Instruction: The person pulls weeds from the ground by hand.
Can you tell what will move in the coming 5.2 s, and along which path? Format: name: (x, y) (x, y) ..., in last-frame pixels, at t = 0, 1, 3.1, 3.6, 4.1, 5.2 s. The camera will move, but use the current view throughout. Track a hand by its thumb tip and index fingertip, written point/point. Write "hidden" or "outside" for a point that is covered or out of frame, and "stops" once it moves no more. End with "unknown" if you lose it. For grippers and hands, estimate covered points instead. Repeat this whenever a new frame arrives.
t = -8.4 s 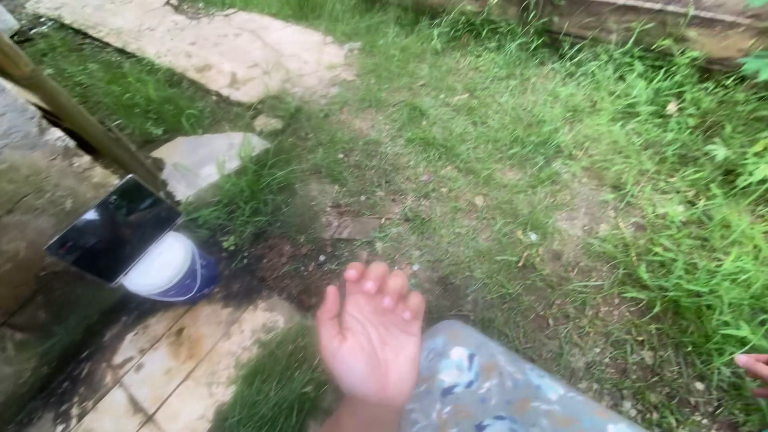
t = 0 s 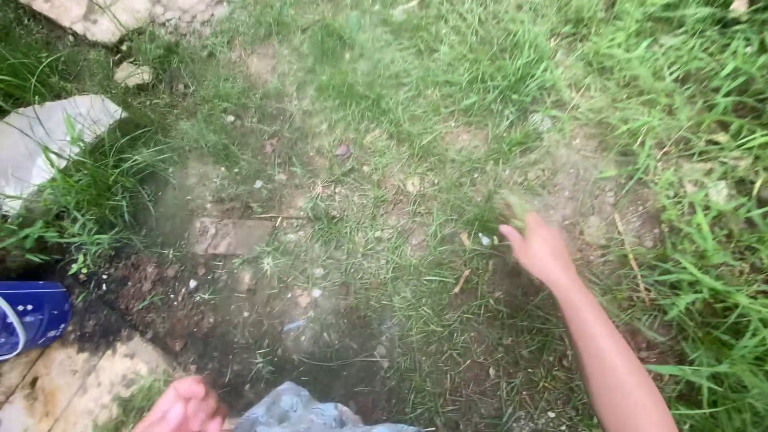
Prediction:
bunch of green grass weeds: (523, 221) hidden (509, 251) (543, 268) (433, 312) (465, 286)
left hand: (175, 418)/(197, 396) outside unknown
right hand: (506, 236)/(524, 230) (502, 259)/(500, 251) (498, 248)/(502, 244) (537, 262)/(537, 265) (434, 310)/(436, 310) (465, 290)/(469, 297)

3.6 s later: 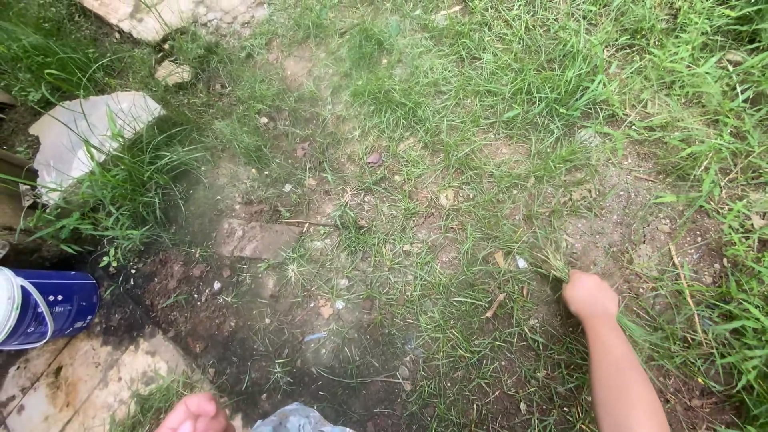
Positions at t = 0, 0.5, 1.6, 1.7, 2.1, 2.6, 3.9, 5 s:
bunch of green grass weeds: (581, 288) (454, 322) (491, 297) (494, 277) (482, 311) (458, 281) (465, 337) outside
right hand: (575, 281)/(574, 284) (455, 320)/(458, 321) (491, 302)/(494, 309) (490, 288)/(489, 290) (470, 312)/(482, 319) (448, 288)/(458, 290) (447, 335)/(452, 319) outside

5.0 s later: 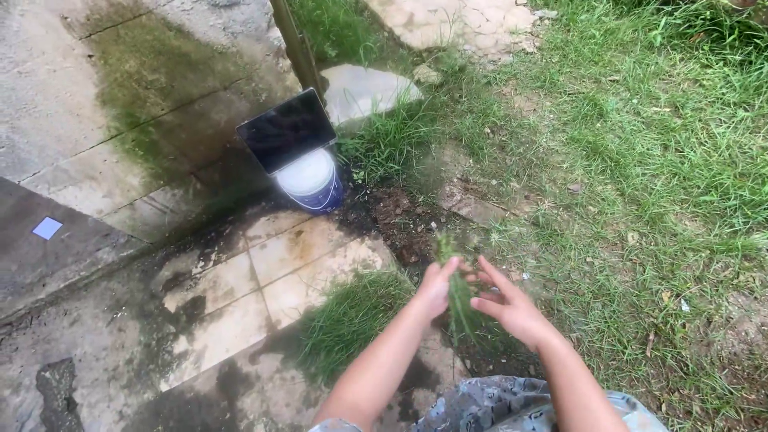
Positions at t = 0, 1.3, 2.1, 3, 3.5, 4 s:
left hand: (455, 257)/(463, 260) (384, 344)/(383, 307) (392, 342)/(382, 307) (401, 344)/(386, 311) (396, 352)/(382, 324) (396, 358)/(384, 333)
right hand: (475, 303)/(484, 260) (509, 290)/(510, 281) (516, 287)/(518, 278) (591, 268)/(589, 261) (610, 275)/(607, 269) (605, 274)/(601, 267)

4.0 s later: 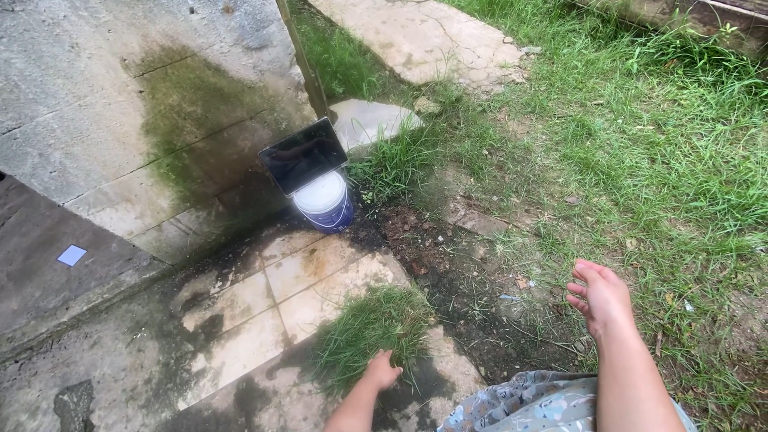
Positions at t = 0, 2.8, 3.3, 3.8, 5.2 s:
left hand: (402, 369)/(389, 346) (442, 333)/(430, 318) (432, 322)/(433, 323) (614, 289)/(610, 276) (551, 308)/(547, 295)

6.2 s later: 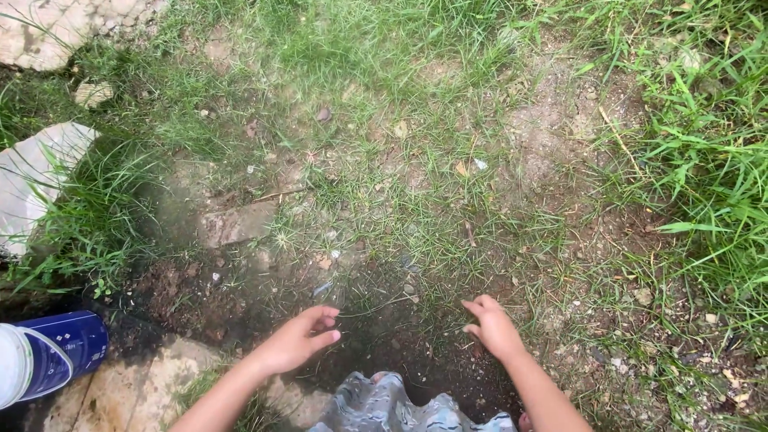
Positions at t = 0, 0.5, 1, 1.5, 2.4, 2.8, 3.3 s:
left hand: (337, 337)/(336, 316) (334, 330)/(335, 310) (329, 289)/(322, 254) (329, 286)/(328, 247) (324, 288)/(321, 255) (317, 296)/(305, 265) (327, 303)/(312, 278)
right hand: (465, 329)/(464, 302) (534, 280)/(540, 282) (516, 319)/(530, 325) (515, 296)/(531, 313) (519, 240)/(521, 242) (539, 250)/(547, 246) unknown

